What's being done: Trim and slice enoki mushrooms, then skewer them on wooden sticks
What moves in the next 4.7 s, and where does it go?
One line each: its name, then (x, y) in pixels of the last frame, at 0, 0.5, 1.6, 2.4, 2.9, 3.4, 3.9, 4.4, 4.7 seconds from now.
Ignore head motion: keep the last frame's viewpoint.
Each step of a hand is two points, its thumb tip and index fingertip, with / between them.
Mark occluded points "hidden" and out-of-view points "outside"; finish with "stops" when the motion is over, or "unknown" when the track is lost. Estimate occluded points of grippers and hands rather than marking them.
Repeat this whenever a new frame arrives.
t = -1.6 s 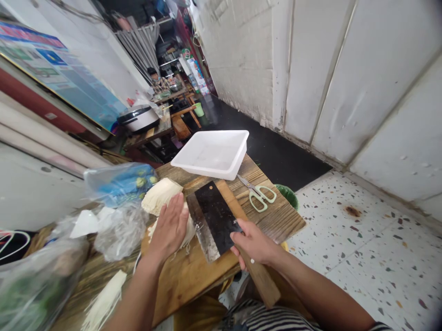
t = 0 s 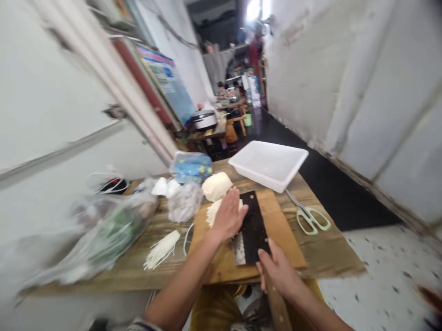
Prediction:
cleaver with wooden handle: (252, 230) (228, 215) (188, 226) (266, 220) (265, 220) (265, 220) (266, 220) (277, 221) (278, 222)
large enoki mushroom bunch: (222, 217) (222, 217) (222, 217) (228, 213) (228, 213) (230, 213) (231, 214) (235, 209) (235, 209)
enoki mushroom slice: (222, 211) (197, 206) (153, 254) (160, 251) stops
left hand: (245, 204)/(238, 191) (232, 190)/(224, 173) (174, 232)/(165, 228) (239, 206)/(237, 191) (239, 204)/(238, 191) (239, 204)/(240, 190) (235, 208)/(237, 190) (242, 229)/(247, 208) (242, 229)/(242, 205)
right hand: (250, 242)/(256, 244) (227, 237)/(240, 240) (198, 242)/(206, 240) (276, 237)/(279, 240) (277, 238)/(279, 239) (275, 242)/(280, 242) (276, 243)/(282, 244) (287, 244)/(292, 248) (287, 244)/(292, 248)

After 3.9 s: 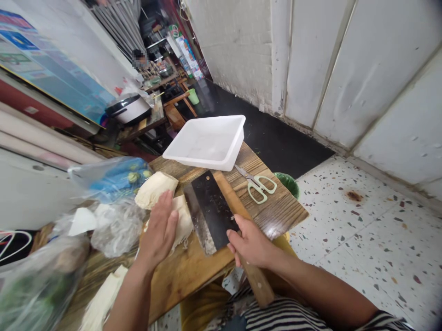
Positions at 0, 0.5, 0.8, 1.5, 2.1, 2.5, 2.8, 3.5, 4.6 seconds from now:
cleaver with wooden handle: (211, 214) (222, 210) (224, 210) (224, 210) (224, 211) (223, 212) (221, 212) (220, 212) (227, 209)
large enoki mushroom bunch: (171, 223) (175, 215) (175, 215) (174, 215) (172, 218) (171, 220) (169, 219) (173, 220) (157, 238)
left hand: (175, 214)/(173, 191) (192, 233)/(187, 209) (192, 233)/(178, 210) (188, 233)/(175, 210) (194, 241)/(179, 221) (194, 238)/(177, 221) (191, 236)/(171, 219) (192, 232)/(170, 193) (147, 242)/(176, 208)
right hand: (227, 234)/(232, 233) (237, 230)/(243, 232) (237, 231)/(243, 232) (237, 229)/(243, 231) (235, 229)/(243, 230) (233, 230)/(243, 230) (231, 229)/(241, 229) (229, 229)/(241, 233) (237, 226)/(244, 224)

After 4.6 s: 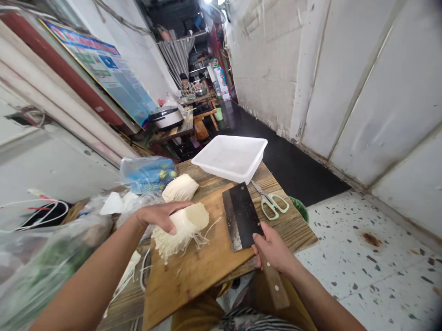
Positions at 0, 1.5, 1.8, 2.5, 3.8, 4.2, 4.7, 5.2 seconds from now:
cleaver with wooden handle: (242, 218) (224, 223) (220, 221) (219, 222) (213, 221) (207, 221) (193, 220) (184, 233)
large enoki mushroom bunch: (181, 229) (182, 232) (182, 231) (183, 231) (174, 229) (172, 230) (167, 236) (157, 243)
left hand: (176, 230)/(196, 208) (196, 219)/(191, 201) (192, 209)/(193, 208) (187, 207)/(192, 208) (196, 220)/(188, 206) (196, 220)/(187, 204) (198, 217)/(186, 204) (195, 215)/(182, 203)
right hand: (250, 235)/(255, 235) (235, 241)/(241, 241) (232, 237)/(236, 237) (231, 239)/(235, 239) (222, 236)/(230, 237) (215, 236)/(223, 236) (201, 237)/(211, 236) (181, 251)/(193, 245)

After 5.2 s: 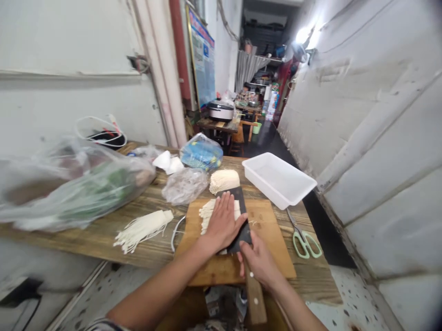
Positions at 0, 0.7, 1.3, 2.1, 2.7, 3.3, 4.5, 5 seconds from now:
cleaver with wooden handle: (237, 223) (154, 221) (221, 220) (262, 227) (263, 228) (265, 230) (254, 230) (244, 210)
large enoki mushroom bunch: (216, 221) (216, 221) (221, 218) (227, 215) (228, 213) (228, 212) (225, 214) (221, 222)
enoki mushroom slice: (220, 212) (128, 218) (138, 226) stops
left hand: (244, 212)/(232, 195) (162, 208)/(148, 196) (164, 213)/(148, 207) (237, 212)/(233, 195) (235, 213)/(237, 197) (236, 213)/(240, 198) (236, 216)/(241, 198) (239, 208)/(235, 195)
right hand: (234, 238)/(238, 238) (158, 241)/(157, 236) (234, 244)/(236, 244) (271, 246)/(273, 250) (270, 249)/(274, 249) (272, 251)/(276, 250) (257, 250)/(262, 250) (241, 229)/(244, 228)

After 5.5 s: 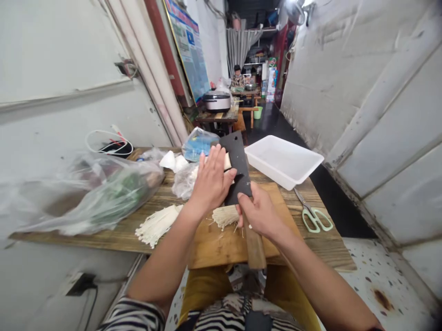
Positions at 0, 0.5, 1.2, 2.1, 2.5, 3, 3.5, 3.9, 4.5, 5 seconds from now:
cleaver with wooden handle: (235, 172) (171, 209) (274, 209) (270, 209) (269, 209) (268, 210) (270, 211) (267, 210) (258, 201) (255, 210)
large enoki mushroom bunch: (228, 214) (228, 214) (228, 214) (230, 204) (230, 203) (233, 203) (236, 202) (238, 201) (236, 203) (235, 204)
enoki mushroom slice: (213, 165) (152, 217) (159, 222) stops
left hand: (231, 171)/(225, 150) (167, 208)/(164, 198) (210, 205)/(196, 184) (240, 218)/(240, 191) (240, 218)/(237, 189) (245, 200)/(243, 186) stops
right hand: (236, 194)/(240, 195) (173, 228)/(173, 227) (282, 228)/(285, 232) (278, 226)/(281, 227) (279, 227)/(281, 227) (277, 228)/(280, 229) (278, 230)/(282, 229) (273, 227)/(278, 227) (261, 222)/(265, 223) (257, 226)/(261, 225)

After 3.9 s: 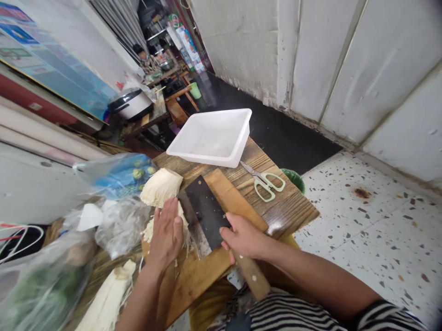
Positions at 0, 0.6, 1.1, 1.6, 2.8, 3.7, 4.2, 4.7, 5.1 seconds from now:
cleaver with wooden handle: (204, 217) (193, 210) (195, 224) (157, 215) (161, 230) (206, 209) (208, 212) stops
large enoki mushroom bunch: (166, 230) (162, 235) (157, 239) (118, 276) (118, 276) (173, 226) (179, 226) stops
enoki mushroom slice: hidden (163, 225) (160, 228) (129, 226) (80, 318) (113, 296) stops
left hand: (179, 217)/(177, 197) (180, 218)/(177, 198) (178, 216)/(176, 197) (159, 210)/(153, 190) (94, 276)/(71, 278) (176, 211)/(179, 198) (175, 213)/(175, 197) stops
right hand: (221, 231)/(223, 230) (209, 231)/(211, 230) (205, 240)/(207, 238) (170, 238)/(174, 237) (185, 248)/(190, 248) (223, 223)/(226, 223) (224, 226)/(228, 224) (225, 226)/(228, 224) (223, 228)/(220, 230)

